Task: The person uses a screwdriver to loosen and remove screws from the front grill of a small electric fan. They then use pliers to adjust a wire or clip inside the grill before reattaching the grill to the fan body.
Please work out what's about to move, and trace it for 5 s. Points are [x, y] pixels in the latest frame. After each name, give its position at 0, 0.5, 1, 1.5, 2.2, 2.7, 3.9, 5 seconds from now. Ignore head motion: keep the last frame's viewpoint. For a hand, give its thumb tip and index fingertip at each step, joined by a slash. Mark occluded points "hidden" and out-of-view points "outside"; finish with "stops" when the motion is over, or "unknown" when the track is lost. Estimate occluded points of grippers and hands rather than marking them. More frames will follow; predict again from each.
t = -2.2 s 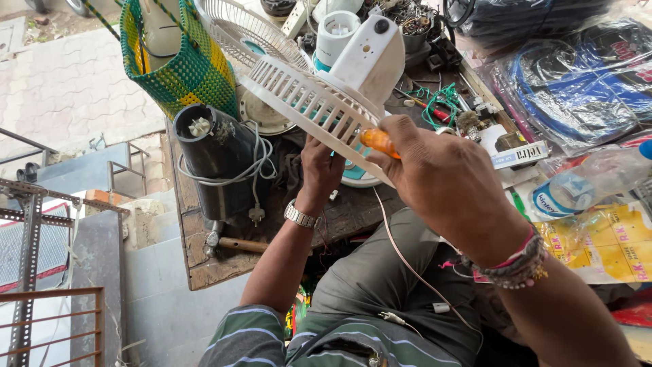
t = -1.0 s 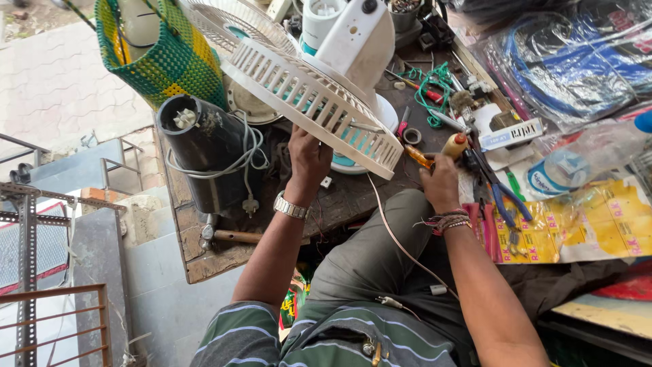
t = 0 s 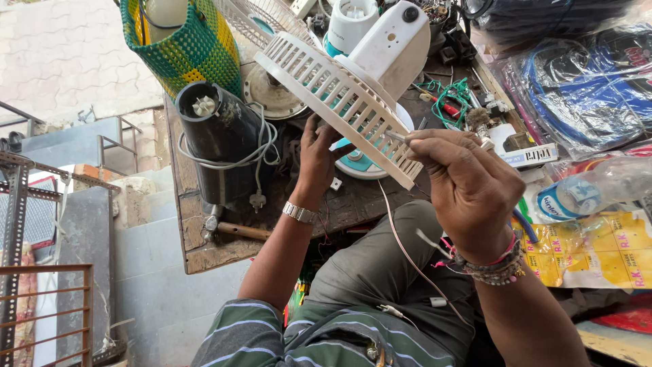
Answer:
long metal screwdriver shaft: [395, 137] [396, 139] [395, 136] [397, 143] [383, 143] hidden [398, 149] [398, 149]
red-handled pliers: [515, 229] [515, 229] [515, 229] [515, 229] [515, 229] [515, 229] hidden [425, 244]
left hand: [331, 122]/[328, 107] [331, 122]/[328, 107] [330, 122]/[329, 108] [333, 123]/[329, 109] [332, 122]/[327, 106] [330, 120]/[326, 105] [341, 116]/[341, 106] [344, 114]/[328, 98]
right hand: [417, 146]/[419, 141] [415, 147]/[414, 142] [403, 148]/[417, 141] [405, 156]/[418, 149] [391, 159]/[399, 148] [436, 153]/[411, 173] [465, 184]/[482, 168] [447, 281]/[422, 271]

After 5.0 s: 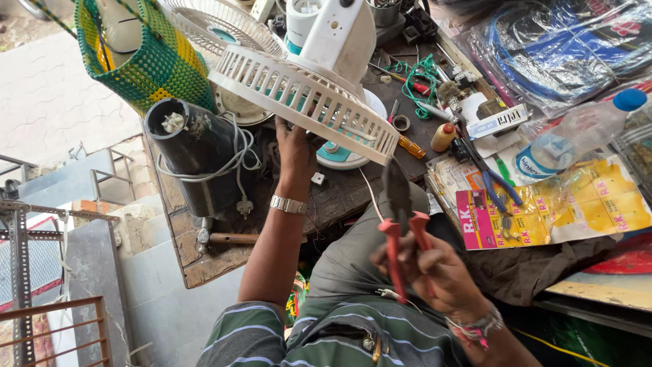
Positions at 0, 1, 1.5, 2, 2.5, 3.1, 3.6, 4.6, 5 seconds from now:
long metal screwdriver shaft: [357, 136] [357, 136] [355, 139] [353, 149] [356, 144] [352, 145] [353, 140] [362, 135] [361, 135]
red-handled pliers: [402, 224] [370, 208] [367, 202] [409, 182] [351, 202] [389, 184] [388, 184] [395, 187] [395, 187]
right hand: [424, 256]/[402, 251] [396, 239]/[363, 232] [412, 222]/[378, 263] [452, 183]/[443, 211] [377, 229]/[343, 249] [423, 188]/[411, 223] [422, 192]/[406, 222] [434, 195]/[410, 228] [432, 198]/[408, 229]

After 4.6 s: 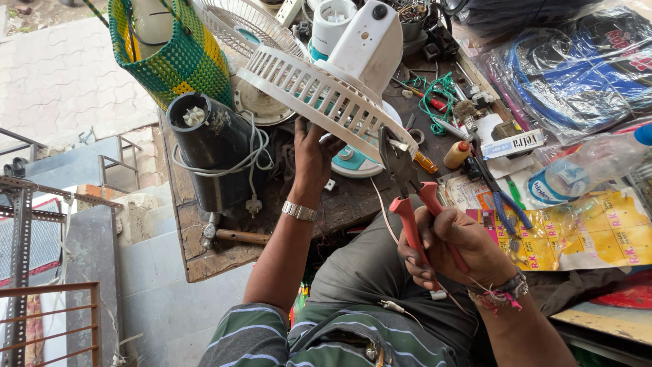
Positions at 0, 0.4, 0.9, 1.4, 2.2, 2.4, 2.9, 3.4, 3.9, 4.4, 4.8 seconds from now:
long metal screwdriver shaft: [387, 142] [387, 142] [389, 142] [391, 132] [377, 147] [377, 143] [376, 141] [370, 143] [370, 143] hidden hidden
red-handled pliers: [413, 197] [412, 197] [413, 199] [396, 195] [428, 169] [428, 165] [428, 163] [429, 205] [495, 226] [507, 234] [507, 234]
left hand: [319, 118]/[317, 108] [319, 117]/[318, 109] [318, 117]/[318, 110] [318, 119]/[316, 109] [319, 118]/[312, 103] [319, 120]/[310, 106] [345, 134]/[339, 113] [351, 129]/[346, 110] [339, 127]/[336, 111] [344, 128]/[342, 111] [315, 122]/[302, 110]
right hand: [455, 209]/[427, 240] [453, 212]/[425, 241] [457, 211]/[427, 243] [431, 218]/[399, 243] [454, 174]/[447, 195] [454, 169]/[458, 195] [448, 160]/[443, 188] [475, 224]/[447, 232] [489, 254]/[507, 233] [392, 175]/[411, 142] [379, 146]/[382, 145]

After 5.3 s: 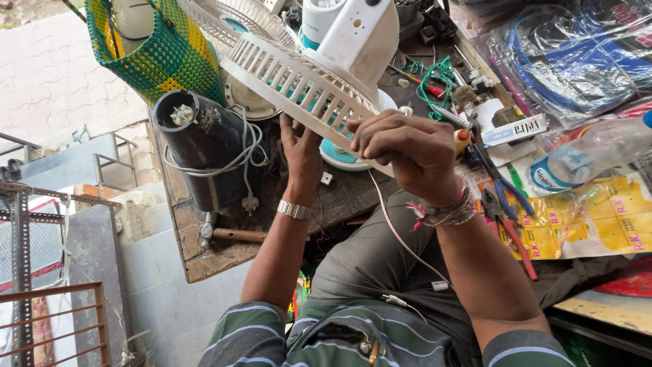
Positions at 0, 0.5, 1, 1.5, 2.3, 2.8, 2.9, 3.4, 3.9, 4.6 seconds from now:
long metal screwdriver shaft: hidden hidden [504, 172] [482, 185] [390, 131] [392, 148] [390, 146] [381, 148] [373, 141] [376, 142]
right hand: [378, 138]/[375, 148] [375, 144]/[382, 143] [476, 170]/[474, 165] [494, 175]/[467, 174] [415, 150]/[417, 150] [432, 189]/[419, 159] [425, 176]/[422, 155] [400, 180]/[397, 162] [382, 168]/[386, 149] [387, 160]/[394, 144]

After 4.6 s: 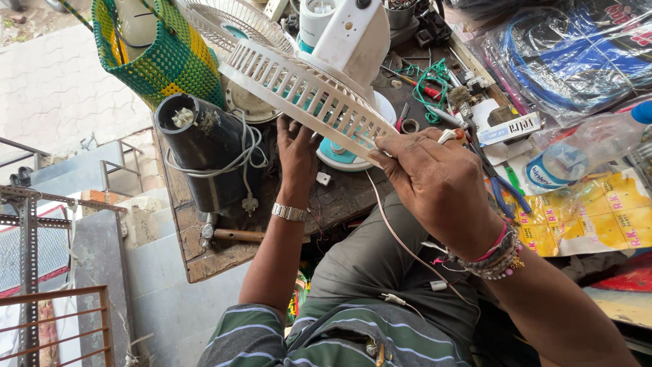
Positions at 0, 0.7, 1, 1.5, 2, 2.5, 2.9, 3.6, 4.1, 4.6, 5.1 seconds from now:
long metal screwdriver shaft: [367, 142] [478, 180] [461, 166] [368, 134] [366, 132] [361, 130] [360, 130] [355, 127] [363, 133] [370, 138] [378, 145]
left hand: [310, 120]/[298, 105] [311, 121]/[299, 107] [310, 122]/[299, 108] [309, 121]/[298, 107] [310, 122]/[299, 107] [310, 122]/[298, 107] [310, 122]/[299, 107] [311, 116]/[296, 104] [314, 117]/[300, 102] [316, 116]/[313, 103] [316, 117]/[312, 103]
right hand: [376, 159]/[382, 143] [555, 251]/[578, 212] [523, 212]/[535, 198] [372, 147]/[386, 136] [372, 147]/[384, 134] [369, 147]/[379, 132] [369, 146]/[376, 131] [359, 142]/[365, 128] [375, 137]/[374, 128] [402, 142]/[399, 136] [452, 144]/[421, 110]

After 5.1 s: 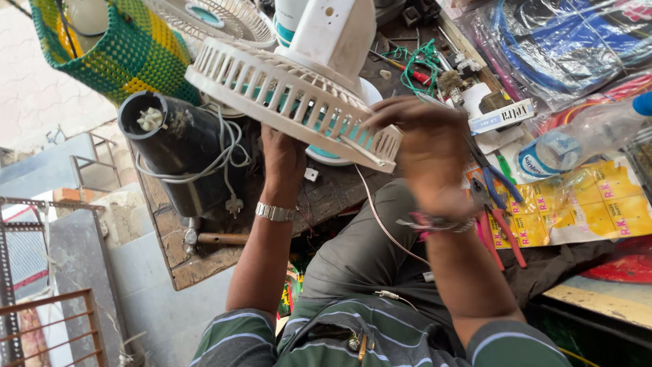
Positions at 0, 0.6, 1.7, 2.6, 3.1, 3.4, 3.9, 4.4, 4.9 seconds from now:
orange screwdriver handle: hidden [403, 146] [396, 185] [393, 175] [388, 181] [386, 181] [380, 165] [381, 166] [375, 170]
long metal screwdriver shaft: [362, 152] [362, 152] [333, 166] [338, 160] [335, 158] [337, 159] [332, 150] stops
right hand: [435, 162]/[401, 121] [406, 157]/[410, 143] [385, 216]/[407, 159] [406, 219]/[379, 165] [389, 215]/[391, 160] [384, 213]/[395, 171] [373, 194]/[402, 160] [372, 194]/[398, 161] [361, 198]/[392, 169]

